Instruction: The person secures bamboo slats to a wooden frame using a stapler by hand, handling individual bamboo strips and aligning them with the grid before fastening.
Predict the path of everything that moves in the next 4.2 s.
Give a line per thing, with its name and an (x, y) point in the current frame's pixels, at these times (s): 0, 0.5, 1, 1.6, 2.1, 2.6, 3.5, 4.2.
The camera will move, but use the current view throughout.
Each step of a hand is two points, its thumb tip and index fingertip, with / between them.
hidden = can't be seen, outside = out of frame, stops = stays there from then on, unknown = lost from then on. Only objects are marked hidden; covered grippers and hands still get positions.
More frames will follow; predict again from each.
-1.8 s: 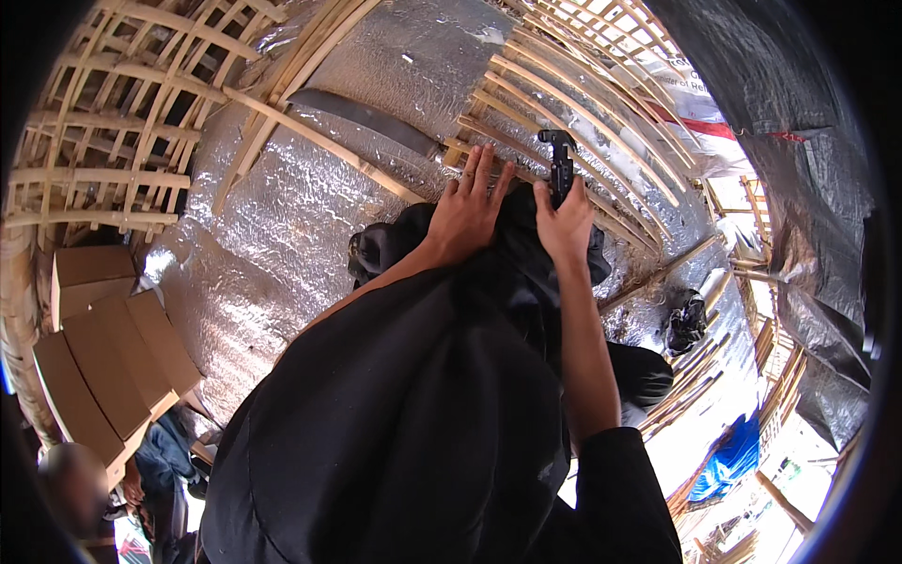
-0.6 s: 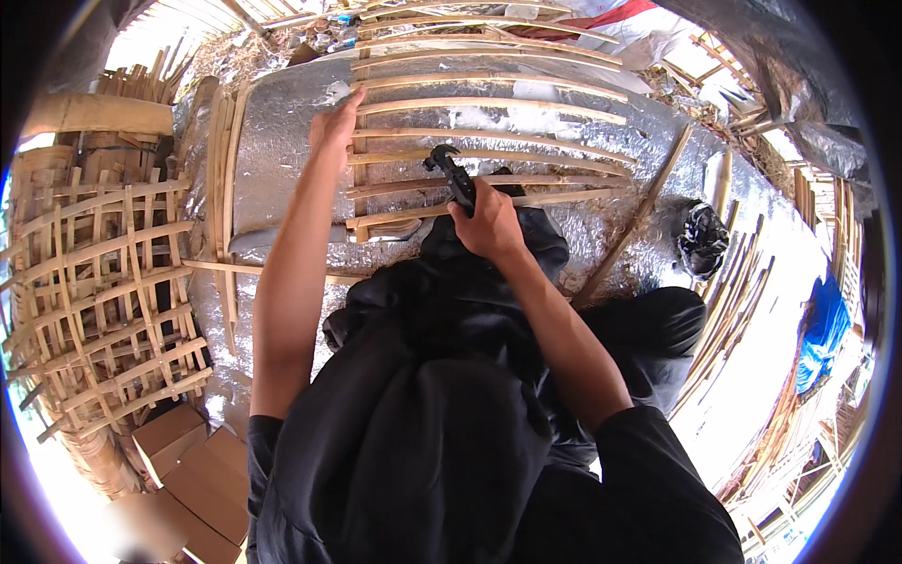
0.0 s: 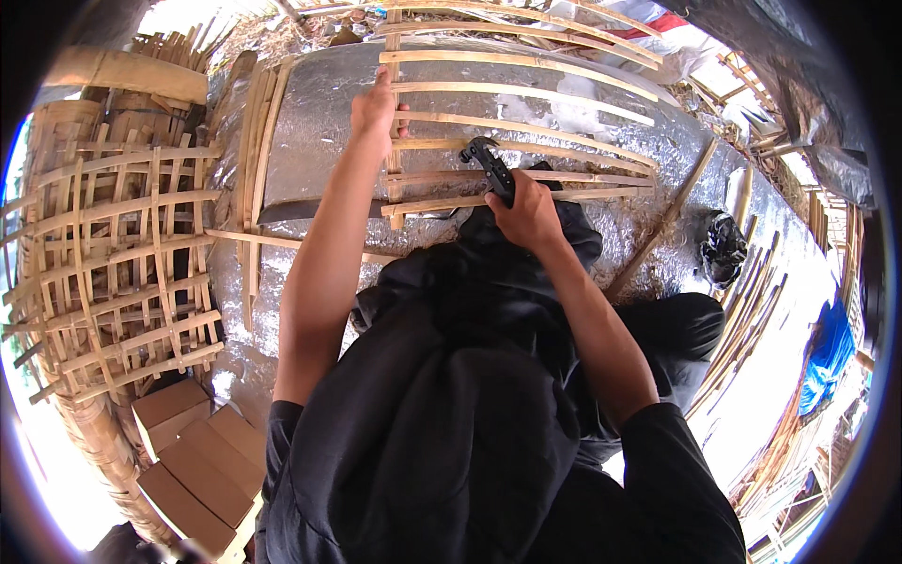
black claw hammer: (493, 166) (452, 150) (445, 136) (433, 141) (376, 237) (361, 253) (360, 258) (379, 214)
comb-like bamboo slat frame: (514, 61) (374, 84) (366, 98) (369, 132) stops
single bamboo slat: (552, 195) (487, 165) (469, 157) (444, 162) (444, 162) (444, 162) (444, 162) (463, 194)
left hand: (387, 67)/(396, 87) (295, 144)/(325, 148) (314, 153)/(323, 154) (367, 236)/(361, 224) (350, 249)/(344, 239) (353, 257)/(341, 244) (348, 260)/(342, 255) (349, 260)/(344, 253)
right hand: (491, 195)/(509, 182) (460, 174)/(472, 163) (448, 158)/(462, 149) (429, 168)/(439, 157) (376, 254)/(390, 246) (365, 272)/(377, 260) (354, 285)/(365, 274) (373, 236)/(394, 226)

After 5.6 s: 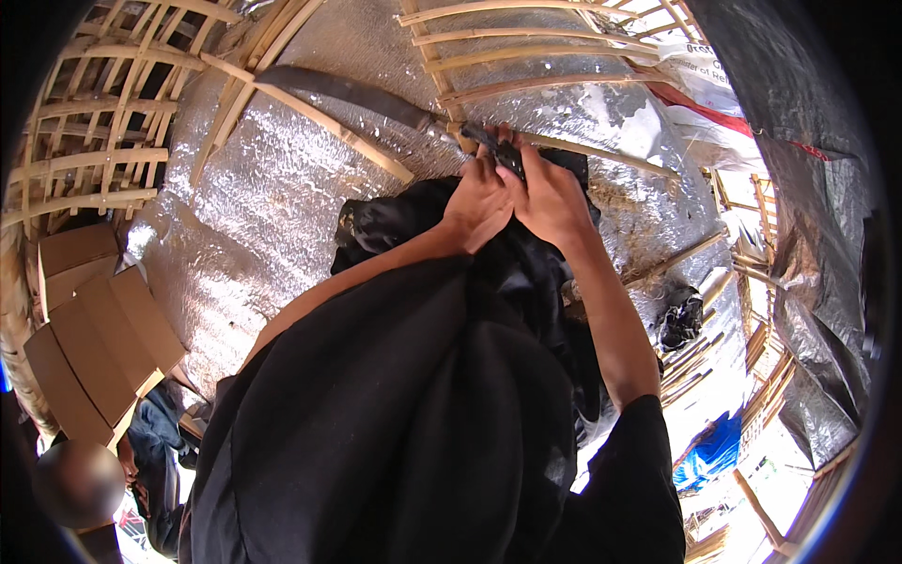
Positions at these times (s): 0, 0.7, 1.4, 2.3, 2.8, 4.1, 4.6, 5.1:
black claw hammer: (505, 152) (586, 136) (581, 144) (568, 151) (550, 152) (471, 207) (512, 199) (571, 124)
single bamboo slat: (581, 148) (604, 137) (595, 148) (587, 152) (588, 145) (591, 163) (577, 156) (604, 151)
left hand: (510, 184)/(519, 145) (526, 172)/(532, 131) (512, 187)/(522, 143) (493, 197)/(508, 147) (481, 195)/(494, 143) (488, 209)/(512, 170) (487, 215)/(495, 160) (505, 206)/(533, 146)
right hand: (509, 170)/(523, 150) (542, 158)/(557, 131) (531, 178)/(551, 158) (531, 179)/(549, 179) (486, 188)/(509, 185) (485, 227)/(502, 232) (483, 219)/(502, 224) (547, 134)/(576, 142)

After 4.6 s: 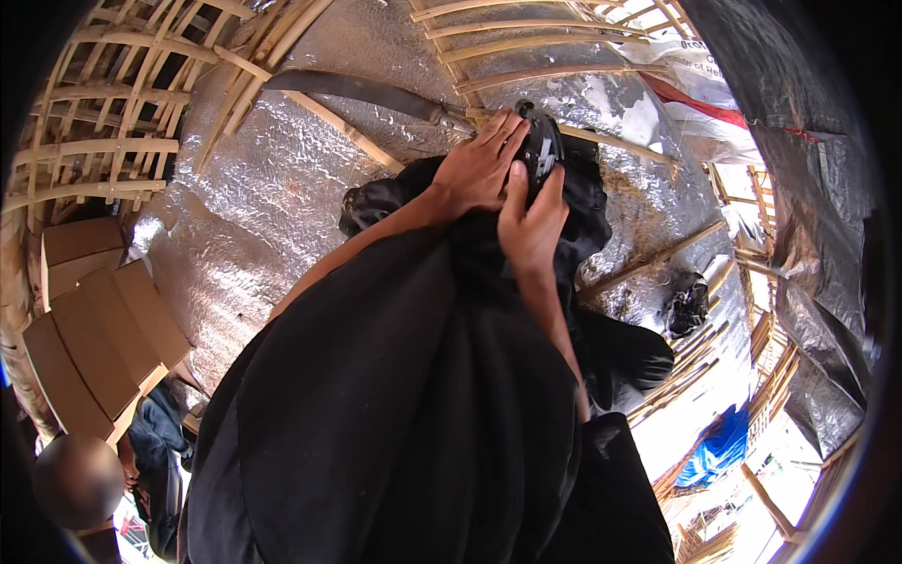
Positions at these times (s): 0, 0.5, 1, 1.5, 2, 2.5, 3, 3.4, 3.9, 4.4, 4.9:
black claw hammer: (540, 147) (581, 98) (583, 80) (578, 81) (601, 108) (602, 94) (558, 108) (528, 103) (611, 84) (514, 113) (502, 118)
single bamboo slat: (585, 134) (622, 121) (626, 102) (621, 105) (653, 138) (633, 115) (607, 105) (586, 104) (619, 107) (570, 114) (558, 115)
left hand: (511, 176)/(517, 126) (527, 166)/(551, 112) (521, 95)/(519, 78) (524, 88)/(514, 87) (552, 120)/(551, 112) (529, 95)/(527, 81) (502, 91)/(505, 77) (482, 97)/(487, 84) (490, 103)/(493, 79) (468, 120)/(470, 92) (451, 120)/(459, 95)
right hand: (516, 163)/(531, 171) (561, 106)/(586, 115) (563, 92)/(582, 94) (563, 96)/(579, 95) (587, 121)/(604, 116) (577, 100)/(588, 101) (548, 119)/(561, 114) (532, 123)/(552, 111) (580, 103)/(599, 96) (506, 132)/(522, 120) (495, 134)/(512, 125)

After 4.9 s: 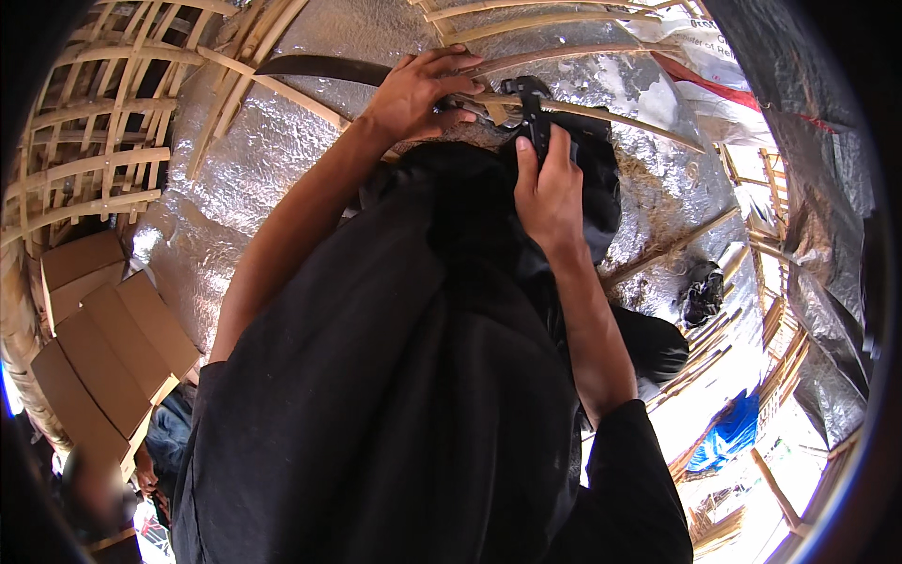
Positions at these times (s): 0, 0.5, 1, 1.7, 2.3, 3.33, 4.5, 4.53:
black claw hammer: (534, 118) (614, 111) (570, 148) (553, 170) (530, 130) (599, 76) (740, 212) (743, 214)
single bamboo slat: (595, 113) (587, 101) (601, 136) (610, 138) (614, 101) (638, 101) (713, 213) (715, 211)
left hand: (469, 116)/(477, 87) (463, 120)/(468, 88) (474, 137)/(480, 104) (476, 138)/(488, 101) (484, 121)/(502, 81) (514, 92)/(521, 75) (713, 217)/(728, 202) (716, 212)/(727, 198)
right hand: (526, 139)/(545, 127) (555, 137)/(577, 129) (543, 169)/(573, 161) (548, 178)/(567, 181) (524, 159)/(542, 168) (579, 96)/(605, 94) (712, 222)/(717, 218) (718, 221)/(720, 216)

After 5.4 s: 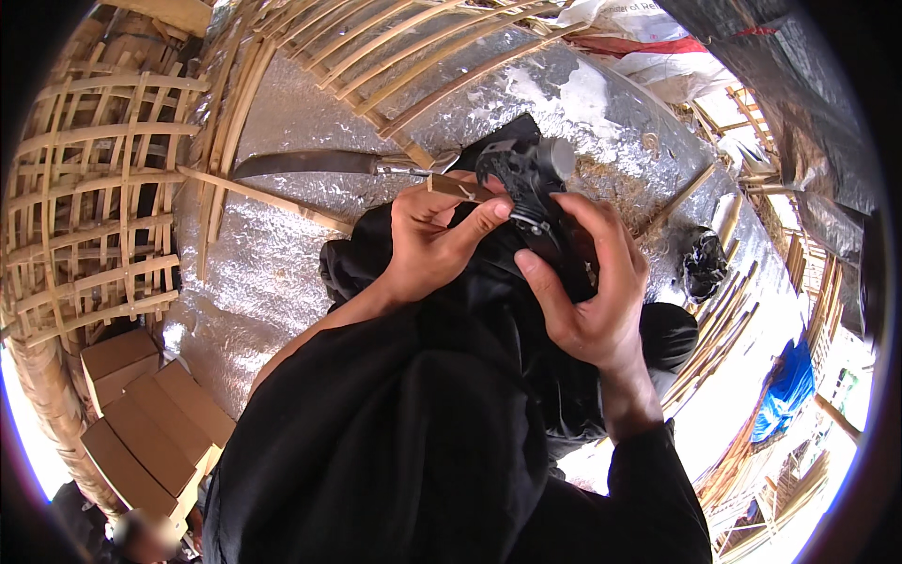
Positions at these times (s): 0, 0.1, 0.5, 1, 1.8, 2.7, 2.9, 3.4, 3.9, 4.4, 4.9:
black claw hammer: (536, 219) (535, 226) (521, 231) (553, 261) (639, 366) (669, 323) (647, 311) (597, 282) (610, 278) (585, 271) (598, 284)
single bamboo slat: (476, 193) (466, 187) (446, 183) (565, 237) (495, 198) (375, 144) (354, 263) (350, 282) (346, 282) stops
left hand: (504, 211)/(504, 206) (504, 207)/(501, 201) (501, 205)/(517, 202) (569, 220)/(533, 242) (579, 223)/(590, 250) (750, 510)/(814, 439) (578, 299)/(589, 276) (552, 274)/(564, 244) (543, 250)/(544, 224) (535, 263)/(546, 227) (535, 285)/(528, 280)
right hand: (529, 259)/(563, 198) (524, 264)/(559, 198) (524, 279)/(546, 210) (563, 313)/(578, 233) (609, 396)/(671, 336) (645, 335)/(643, 327) (636, 328)/(642, 318) (586, 306)/(597, 286) (589, 293)/(600, 275) (573, 294)/(583, 279) (602, 301)/(600, 288)

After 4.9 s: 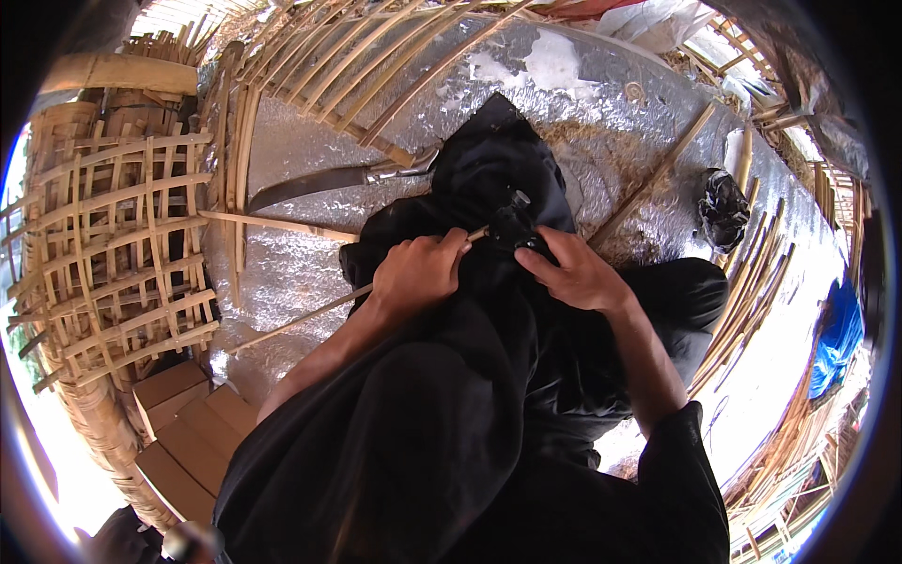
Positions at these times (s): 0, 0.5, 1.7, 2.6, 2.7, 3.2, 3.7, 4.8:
black claw hammer: (519, 233) (513, 239) (599, 209) (590, 205) (582, 188) stops
comb-like bamboo slat frame: (355, 49) (355, 49) (355, 49) outside outside outside outside (212, 103)
single bamboo slat: (359, 292) (369, 287) (400, 243) stops
left hand: (458, 247)/(453, 243) (457, 228)/(451, 226) (475, 106)/(444, 54) (382, 20)/outside (368, 22)/outside (251, 49)/(250, 31) (172, 121)/(179, 111) (255, 158)/(239, 137)
right hand: (523, 248)/(528, 237) (510, 234)/(515, 255) (611, 206)/(612, 222) (626, 182)/(650, 176) (603, 135)/(635, 125) (273, 23)/(282, 2) (235, 8)/(257, 12) (288, 134)/(277, 114)

